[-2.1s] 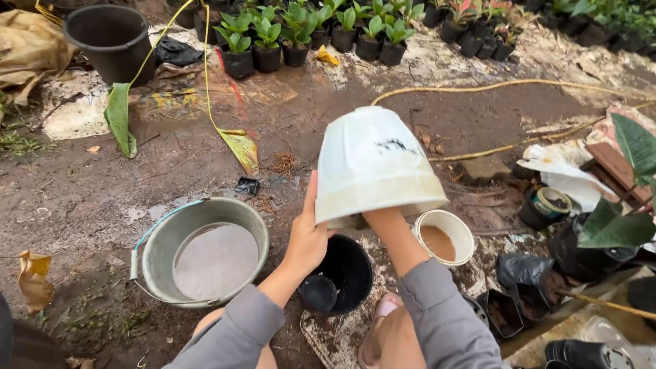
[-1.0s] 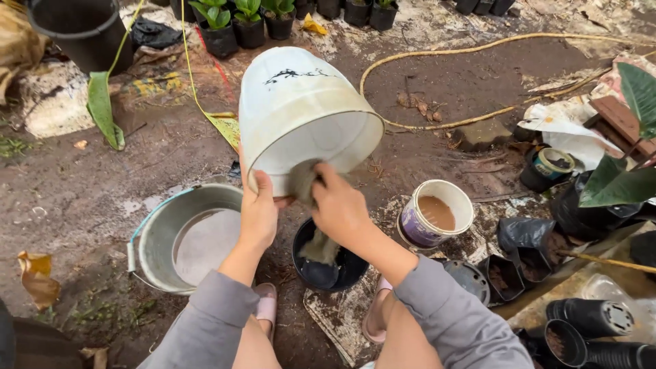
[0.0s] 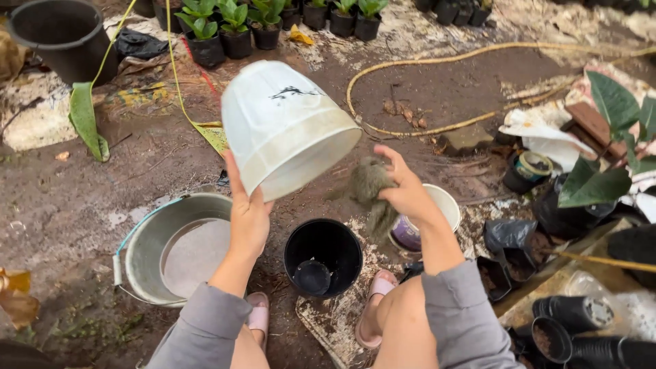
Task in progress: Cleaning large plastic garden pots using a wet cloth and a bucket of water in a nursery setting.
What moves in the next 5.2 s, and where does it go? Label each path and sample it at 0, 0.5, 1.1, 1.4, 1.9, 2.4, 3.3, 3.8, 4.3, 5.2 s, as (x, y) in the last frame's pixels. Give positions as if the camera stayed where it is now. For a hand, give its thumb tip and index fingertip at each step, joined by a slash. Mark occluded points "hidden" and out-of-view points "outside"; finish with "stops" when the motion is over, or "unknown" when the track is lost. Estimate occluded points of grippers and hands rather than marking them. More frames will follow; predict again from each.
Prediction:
white plastic flower pot: (287, 128) (286, 124) (337, 143) (305, 135) (299, 129) (317, 133) (302, 126) (290, 126) (290, 143) (338, 142)
gray-green cleaning cloth: (371, 193) (319, 191) (319, 211) (305, 193) (289, 198) (300, 199) (321, 201) (279, 213) (336, 207) hidden
left hand: (254, 183)/(223, 153) (264, 178)/(245, 161) (289, 191)/(268, 158) (252, 186)/(239, 156) (253, 181)/(234, 152) (261, 181)/(246, 150) (244, 183)/(226, 154) (246, 180)/(223, 152) (238, 175)/(219, 147) (290, 208)/(266, 163)
right hand: (384, 199)/(377, 151) (336, 180)/(330, 159) (310, 175)/(318, 160) (305, 202)/(310, 177) (292, 199)/(282, 184) (294, 187)/(297, 173) (320, 203)/(324, 194) (282, 208)/(281, 195) (340, 192)/(337, 185) (324, 179)/(318, 167)

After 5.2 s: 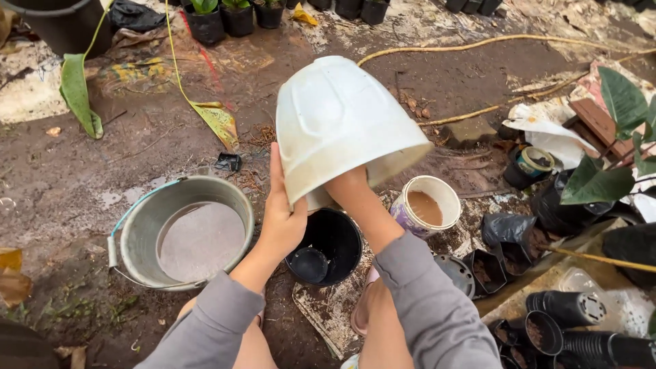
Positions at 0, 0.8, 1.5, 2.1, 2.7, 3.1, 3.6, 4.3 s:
white plastic flower pot: (346, 128) (346, 133) (325, 131) (315, 121) (310, 112) (313, 123) (303, 110) (299, 114)
gray-green cleaning cloth: hidden (353, 228) (361, 205) (308, 196) (302, 192) (351, 148) (337, 175) (343, 149)
left hand: (294, 195)/(271, 147) (290, 189)/(275, 145) (281, 191)/(262, 135) (274, 189)/(252, 134) (279, 176)/(245, 140) (268, 171)/(242, 136) (273, 172)/(237, 144) (250, 167)/(253, 159)
right hand: (329, 166)/(323, 153) (347, 194)/(338, 185) (358, 164)/(356, 163) (323, 196)/(304, 182) (312, 189)/(296, 172) (360, 164)/(355, 156) (326, 174)/(338, 155) (342, 161)/(349, 154)

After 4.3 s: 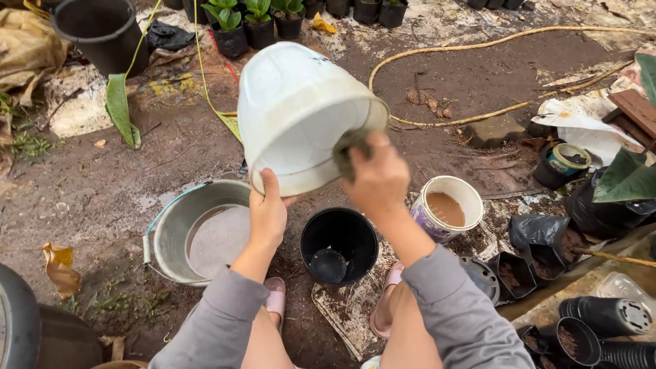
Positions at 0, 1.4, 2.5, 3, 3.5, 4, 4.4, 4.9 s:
white plastic flower pot: (308, 118) (315, 117) (303, 107) (292, 107) (322, 124) (334, 131) (310, 117) (297, 103)
gray-green cleaning cloth: (351, 151) (374, 136) (315, 169) (355, 187) (367, 168) (300, 189) (361, 142) (335, 231)
left hand: (262, 169)/(266, 162) (281, 177)/(264, 156) (286, 175)/(298, 155) (250, 182)/(287, 152) (293, 179)/(233, 141) (275, 166)/(276, 145) (266, 168)/(241, 133) (260, 171)/(229, 141)
right hand: (350, 162)/(356, 155) (377, 144)/(375, 143) (315, 181)/(308, 164) (356, 185)/(347, 182) (375, 150)/(374, 139) (325, 201)/(302, 197) (366, 144)/(360, 146) (330, 205)/(315, 202)

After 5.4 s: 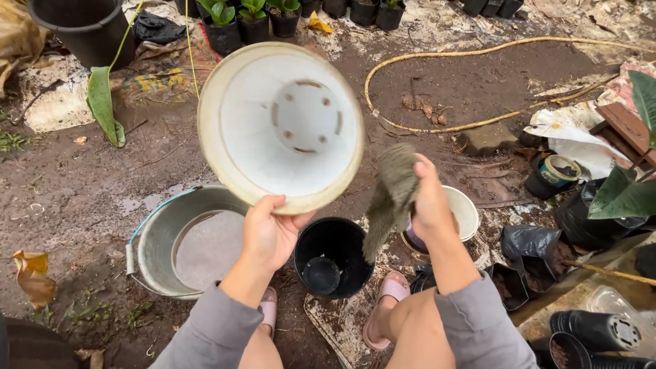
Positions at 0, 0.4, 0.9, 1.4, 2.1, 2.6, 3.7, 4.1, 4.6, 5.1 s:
white plastic flower pot: (281, 128) (309, 137) (344, 168) (331, 161) (331, 172) (332, 174) (313, 167) (281, 160) (339, 165) (308, 190)
gray-green cleaning cloth: (392, 193) (435, 162) (424, 172) (384, 194) (396, 169) (377, 182) (325, 226) (374, 188) (360, 182) (352, 180)
left hand: (282, 196)/(281, 180) (303, 199)/(308, 186) (340, 222)/(335, 196) (330, 229)/(333, 211) (275, 198)/(283, 182) (298, 192)/(306, 175) (246, 166)/(272, 160) (220, 168)/(244, 156) (327, 207)/(340, 227) (343, 250)/(324, 253)
right hand: (416, 164)/(410, 152) (482, 172)/(455, 146) (424, 178)/(441, 153) (396, 224)/(399, 212) (385, 180)/(392, 184) (372, 211)/(390, 192) (322, 254)/(341, 246) (378, 199)/(382, 174) (352, 198)/(367, 177) (350, 197)/(358, 169)

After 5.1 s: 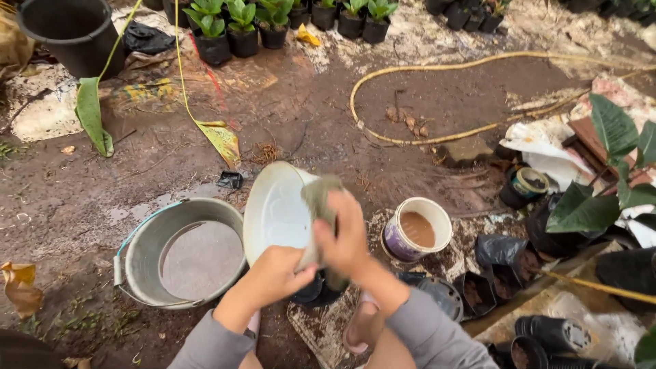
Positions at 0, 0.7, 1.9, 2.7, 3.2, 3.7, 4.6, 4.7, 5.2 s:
white plastic flower pot: (285, 213) (287, 203) (291, 205) (288, 192) (272, 195) (259, 194) (259, 199) (258, 198) (269, 201)
gray-green cleaning cloth: (322, 207) (319, 269) (366, 194) (358, 173) (341, 200) (340, 257) (329, 296) (326, 294) (335, 319)
left hand: (315, 268)/(298, 271) (241, 207)/(243, 198) (268, 222)/(268, 211) (290, 237)/(277, 244) (279, 238)/(263, 256) (275, 236)/(257, 258) (277, 241)/(259, 260) (276, 240)/(257, 259) (266, 230)/(256, 247)
right hand: (319, 223)/(328, 197) (331, 198)/(341, 188) (359, 194)/(360, 173) (370, 179)/(372, 169) (353, 190)/(352, 179) (336, 237)/(336, 235) (327, 278)/(322, 279) (325, 279)/(320, 278) (342, 228)/(330, 221)

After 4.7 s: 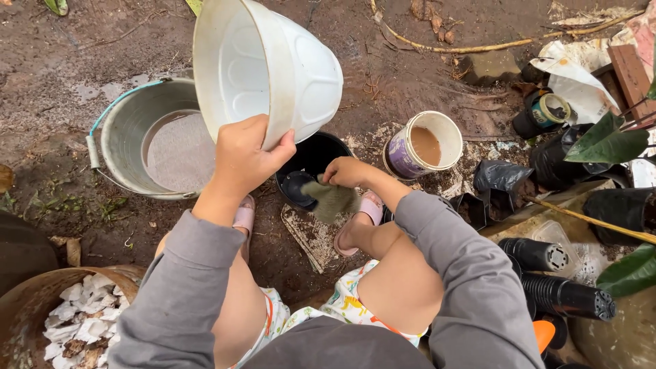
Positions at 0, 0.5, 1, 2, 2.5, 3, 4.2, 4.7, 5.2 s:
white plastic flower pot: (266, 74) (280, 79) (349, 73) (453, 134) (587, 269) outside outside hidden hidden
gray-green cleaning cloth: (332, 199) (346, 223) (346, 223) hidden hidden hidden (340, 210) (355, 167) (391, 83)
black plastic flower pot: (310, 171) (310, 171) (310, 171) (310, 171) hidden hidden (325, 219) (316, 175) (255, 71)
left hand: (289, 129)/(265, 149) (277, 115)/(263, 135) (371, 139)/(357, 148) (407, 171)/(425, 184) (441, 218)/(448, 199) (380, 166)/(397, 136) (282, 225)/(281, 188) (261, 190)/(248, 151) (215, 125)/(174, 71)
right hand: (328, 185)/(322, 184) (356, 131)/(343, 122) (381, 136)/(424, 72) (504, 176)/(481, 154) (611, 338)/(626, 339) outside (346, 231)/(345, 215) (308, 188)/(317, 178) (451, 59)/(451, 58)

